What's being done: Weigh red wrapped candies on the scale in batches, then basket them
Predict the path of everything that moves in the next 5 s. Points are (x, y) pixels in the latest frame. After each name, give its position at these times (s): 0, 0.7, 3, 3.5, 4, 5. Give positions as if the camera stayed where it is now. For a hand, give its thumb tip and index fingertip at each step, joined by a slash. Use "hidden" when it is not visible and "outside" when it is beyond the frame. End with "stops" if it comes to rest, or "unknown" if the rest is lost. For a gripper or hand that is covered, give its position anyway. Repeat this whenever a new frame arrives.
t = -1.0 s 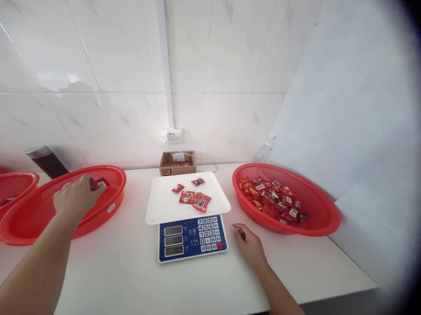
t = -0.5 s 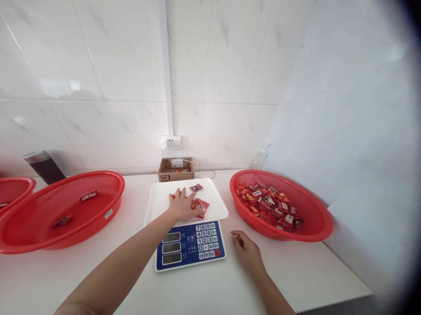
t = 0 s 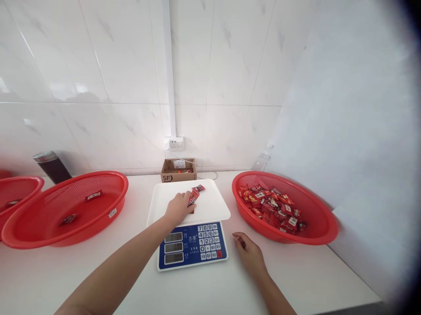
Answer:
bunch of red candy packets: (193, 199) (95, 202) (98, 212) stops
dark red and white candy: hidden hidden hidden hidden (285, 207) (214, 199)
left hand: (195, 204)/(191, 197) (106, 187)/(95, 184) unknown

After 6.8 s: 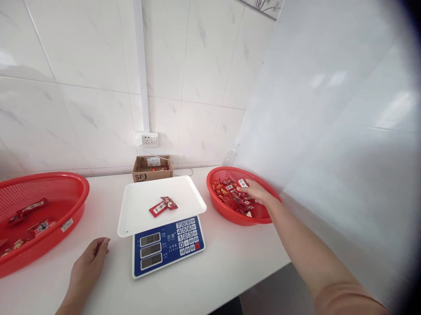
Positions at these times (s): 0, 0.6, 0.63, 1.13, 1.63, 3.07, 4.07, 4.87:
red candy packet with white label: (243, 184) (168, 182) (170, 182) (178, 184) (167, 194) (172, 196) stops
dark red candy: hidden hidden hidden hidden hidden (231, 197) (150, 206) (150, 206)
dark red candy: hidden (173, 196) (173, 197) (182, 200) stops
left hand: (108, 240)/(107, 243) (106, 242)/(107, 245) (106, 241)/(107, 245) (106, 241)/(108, 245) (106, 241)/(108, 246) (107, 241)/(108, 244) (109, 241)/(109, 245) (115, 225)/(115, 223)
right hand: (235, 188)/(237, 184) (162, 191)/(167, 185) (162, 191)/(167, 185) (173, 185)/(172, 182) (158, 191)/(158, 192) (233, 200)/(229, 200) (218, 201)/(215, 195) (210, 233)/(207, 231)

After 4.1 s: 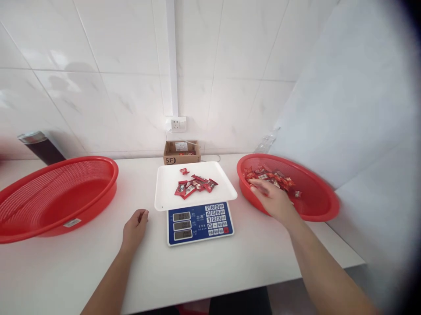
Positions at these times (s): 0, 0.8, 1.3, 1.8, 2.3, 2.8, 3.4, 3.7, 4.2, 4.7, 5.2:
red candy packet with white label: (187, 191) (187, 191) (187, 191) (187, 191) (172, 181) (87, 185) stops
dark red and white candy: (197, 186) (197, 186) (197, 186) (197, 186) (197, 186) (197, 186) (197, 186) (197, 186) (199, 178) (150, 188) (87, 200)
dark red candy: (181, 187) (181, 187) (185, 183) (100, 197) (100, 197) (100, 197) (100, 197) (100, 197) (100, 197) hidden hidden
left hand: (147, 212)/(148, 216) (153, 200)/(152, 198) (183, 186)/(186, 179) (153, 180)/(152, 178) (167, 182)/(170, 181) (171, 178)/(174, 171) (133, 169)/(137, 172) (144, 175)/(143, 172) (196, 180)/(197, 181) (119, 171)/(114, 170) (208, 186)/(214, 184)
right hand: (252, 189)/(248, 182) (239, 220)/(235, 218) stops

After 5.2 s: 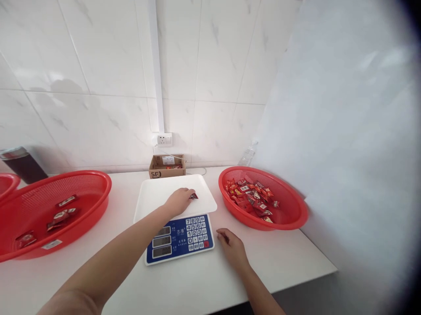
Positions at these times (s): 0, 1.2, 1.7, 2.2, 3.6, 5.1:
right hand: (219, 235)/(216, 234) (261, 211)/(260, 199) (252, 195)/(254, 192) (251, 200)/(249, 196) (198, 179)/(195, 170) (203, 210)/(205, 203)

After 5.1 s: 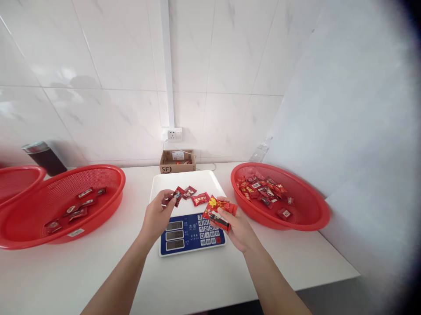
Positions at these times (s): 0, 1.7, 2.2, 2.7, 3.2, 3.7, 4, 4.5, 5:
small dark red candy: (177, 195) (168, 200) stops
large red and yellow packet: (219, 213) (187, 202) stops
small orange-red candy: hidden hidden hidden (260, 203) (202, 185) (201, 189) stops
red plastic basket: hidden hidden hidden hidden hidden hidden (57, 203) (61, 204) (77, 209)
left hand: (176, 198)/(176, 194) (132, 240)/(134, 237) (149, 250)/(152, 250) (151, 253)/(154, 252) (159, 256)/(161, 255) (152, 255)/(155, 255) (149, 242)/(150, 236) (108, 213)/(93, 205) (130, 220)/(125, 211)
right hand: (218, 208)/(218, 200) (254, 198)/(248, 187) unknown

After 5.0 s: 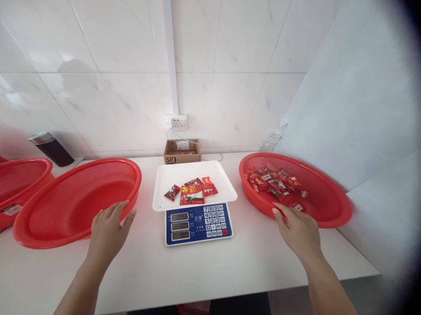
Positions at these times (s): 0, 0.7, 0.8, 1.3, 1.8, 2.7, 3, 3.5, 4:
dark red and white candy: (193, 182) (193, 182) (193, 182) (193, 182) (193, 182) (193, 182) (193, 182) (179, 180) (89, 217)
large red and yellow packet: (192, 194) (192, 194) (192, 194) (192, 194) (192, 195) (156, 180) (133, 188) (92, 203) (92, 203)
left hand: (134, 212)/(129, 202) (139, 183)/(140, 179) (149, 184)/(150, 180) (192, 193)/(194, 185) (190, 192)/(194, 187) (152, 175)/(148, 175) (134, 178)/(135, 177) (176, 184)/(180, 180) (169, 184)/(170, 176)

